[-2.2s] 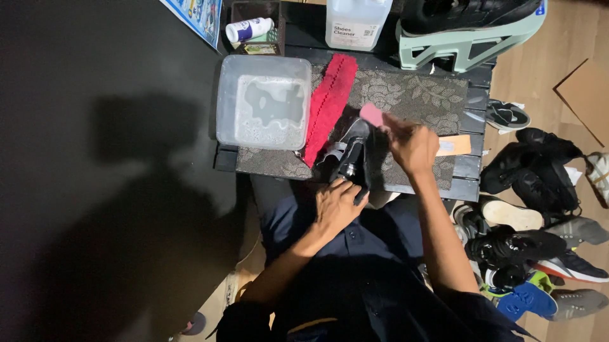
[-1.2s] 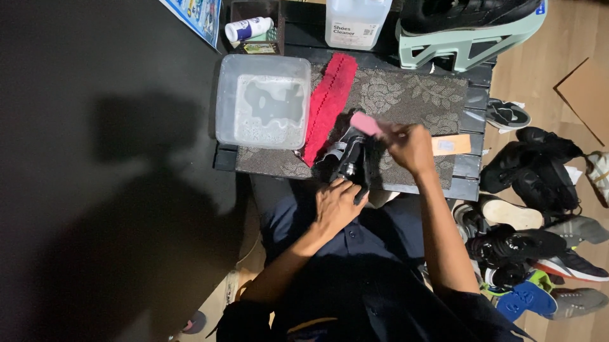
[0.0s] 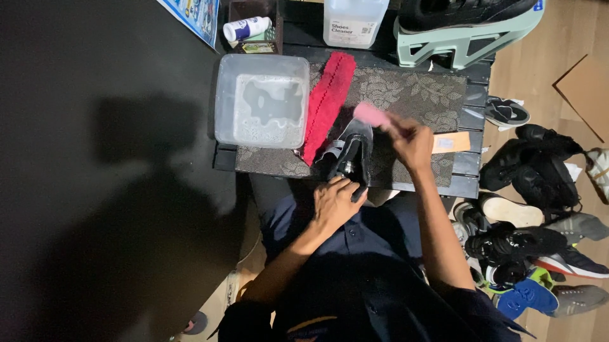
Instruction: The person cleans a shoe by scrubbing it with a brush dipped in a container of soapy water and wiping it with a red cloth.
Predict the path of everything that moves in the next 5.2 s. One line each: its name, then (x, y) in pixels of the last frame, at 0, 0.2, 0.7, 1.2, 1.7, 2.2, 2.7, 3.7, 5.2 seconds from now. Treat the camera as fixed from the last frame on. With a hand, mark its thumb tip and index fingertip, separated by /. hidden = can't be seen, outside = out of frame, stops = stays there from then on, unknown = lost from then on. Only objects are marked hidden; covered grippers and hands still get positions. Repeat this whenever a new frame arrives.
pink scrubbing brush: (373, 116) (383, 119) (383, 150) (384, 138) (394, 107) (387, 107) (374, 117) (365, 130) (381, 117)
right hand: (387, 130)/(386, 125) (397, 133)/(397, 126) (401, 157)/(396, 144) (401, 142)/(400, 136) (402, 124)/(404, 124) (398, 126)/(394, 118) (385, 132)/(382, 127) (375, 144)/(376, 142) (386, 133)/(390, 124)

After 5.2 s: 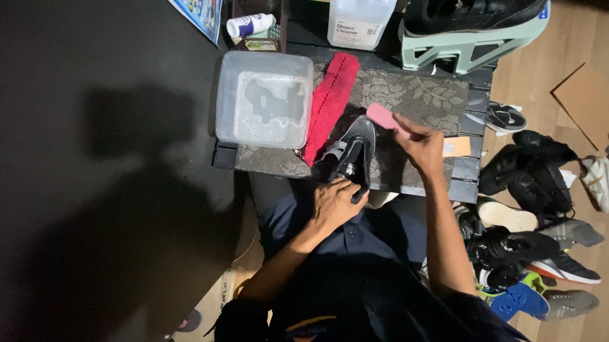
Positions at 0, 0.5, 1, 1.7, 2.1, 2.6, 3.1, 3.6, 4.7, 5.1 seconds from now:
pink scrubbing brush: (383, 118) (379, 140) (390, 125) (368, 123) (360, 127) (352, 133) (397, 115) (383, 130) (379, 117) (380, 139)
black sneaker with grey straps: (354, 156) (354, 158) (355, 156) (355, 157) (355, 157) (354, 158) (355, 154) (356, 156) (351, 174) (352, 168)
left hand: (367, 193)/(361, 186) (366, 196)/(360, 188) (367, 194)/(361, 186) (368, 196)/(362, 188) (367, 195)/(362, 188) (366, 194)/(360, 189) (367, 193)/(361, 185) (369, 194)/(363, 187) (372, 140)/(364, 152) (371, 137)/(362, 139)
right hand: (388, 134)/(393, 125) (396, 153)/(395, 138) (398, 143)/(402, 133) (377, 137)/(378, 144) (377, 142)/(372, 141) (366, 149)/(367, 154) (407, 129)/(403, 130) (388, 145)/(385, 145) (357, 171)/(366, 160) (348, 177)/(372, 164)

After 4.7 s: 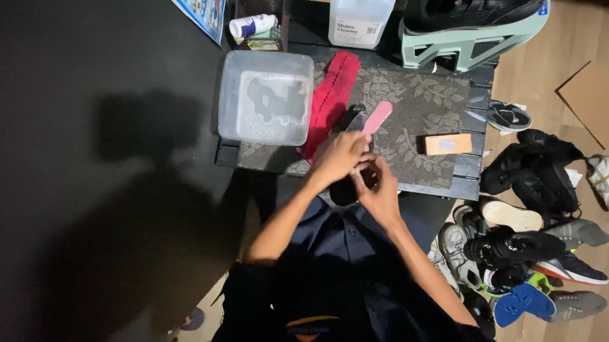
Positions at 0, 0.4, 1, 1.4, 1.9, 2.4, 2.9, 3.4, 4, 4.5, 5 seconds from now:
pink scrubbing brush: (376, 119) (379, 140) (356, 105) (370, 138) (370, 133) (364, 140) (362, 132) (374, 137) (379, 142) (357, 135) (344, 135)
black sneaker with grey straps: (350, 176) (352, 170) (351, 164) (379, 163) (381, 172) (381, 170) (378, 171) (375, 168) (376, 170) (372, 167) (374, 163)
left hand: (369, 142)/(362, 154) (370, 138)/(361, 141) (354, 121)/(345, 130) (361, 141)/(350, 149) (356, 139)/(349, 149) (354, 147)/(346, 157) (357, 141)/(344, 148) (364, 142)/(363, 132) (359, 152)/(368, 144) (341, 152)/(354, 140) (332, 157)/(342, 149)
right hand: (355, 172)/(365, 162) (347, 179)/(371, 166) (363, 180)/(369, 167) (397, 176)/(395, 154) (402, 177)/(389, 153) (400, 172)/(388, 153) (404, 176)/(384, 157) (396, 179)/(380, 158) stops

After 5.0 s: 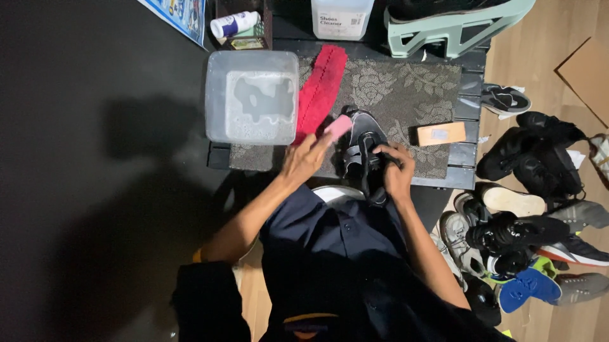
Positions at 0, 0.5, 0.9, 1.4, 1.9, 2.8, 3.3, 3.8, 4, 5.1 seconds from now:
pink scrubbing brush: (337, 129) (347, 119) (375, 134) (377, 131) (368, 118) (365, 136) (362, 139) (352, 114) (342, 117) (354, 152)
left hand: (325, 151)/(335, 143) (335, 141)/(349, 129) (357, 144)/(369, 135) (372, 139)/(368, 143) (357, 130)/(360, 130) (350, 143)/(357, 139) (346, 146)/(352, 143) (347, 124)/(344, 111) (335, 133)/(336, 135) (345, 162)/(344, 170)
right hand: (390, 166)/(374, 153) (389, 166)/(373, 154) (389, 166)/(373, 152) (390, 165)/(376, 152) (386, 166)/(371, 154) (387, 165)/(371, 153) (387, 166)/(372, 154) (387, 165)/(371, 153) (386, 163)/(373, 149) (373, 153)/(386, 156)

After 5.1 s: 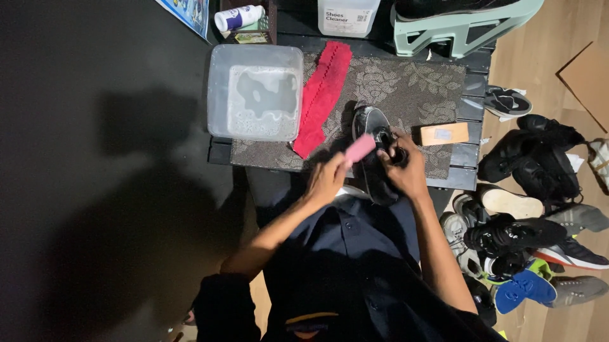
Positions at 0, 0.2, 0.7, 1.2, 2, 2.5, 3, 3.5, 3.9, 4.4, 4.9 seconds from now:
pink scrubbing brush: (358, 150) (359, 134) (342, 124) (358, 145) (341, 137) (349, 145) (340, 120) (354, 141) (343, 113) (366, 145) (354, 137)
black sneaker with grey straps: (377, 158) (375, 156) (377, 156) (382, 161) (379, 161) (388, 157) (390, 156) (390, 154) (386, 154) (379, 160) (375, 159)
left hand: (348, 160)/(347, 168) (351, 148)/(344, 156) (336, 144)/(331, 146) (346, 154)/(341, 155) (333, 154)/(326, 152) (332, 155)/(329, 148) (336, 142)/(331, 140) (343, 154)/(337, 146) (343, 134)/(332, 138) (354, 154)/(349, 158) (345, 145)/(339, 154)
right hand: (377, 152)/(390, 155) (377, 151)/(391, 155) (379, 153)/(392, 156) (379, 159)/(390, 155) (375, 158)/(385, 156) (387, 148)/(399, 148) (388, 147)/(403, 146) (392, 147)/(404, 147) (385, 146)/(399, 147) (382, 153)/(385, 149) (370, 171)/(375, 158)

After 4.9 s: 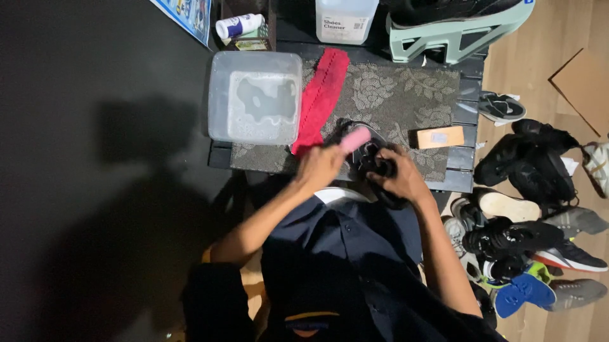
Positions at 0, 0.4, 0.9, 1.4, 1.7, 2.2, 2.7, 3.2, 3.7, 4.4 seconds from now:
pink scrubbing brush: (353, 142) (343, 127) (368, 141) (361, 145) (356, 150) (331, 140) (359, 130) (347, 126) (342, 137) (357, 136)
left hand: (344, 149)/(338, 158) (338, 145)/(333, 151) (359, 147)/(349, 160) (348, 146)/(334, 161) (343, 152)/(333, 164) (326, 146)/(311, 163) (354, 131)/(341, 155) (339, 129)/(332, 152) (336, 149)/(328, 164) (348, 145)/(334, 156)
right hand: (369, 175)/(374, 162) (373, 174)/(378, 160) (361, 184)/(368, 162) (364, 185)/(361, 164) (365, 184)/(361, 166) (365, 181)/(360, 166) (364, 190)/(360, 172) (366, 187)/(359, 172) (372, 182)/(366, 168) (372, 180)/(367, 169)

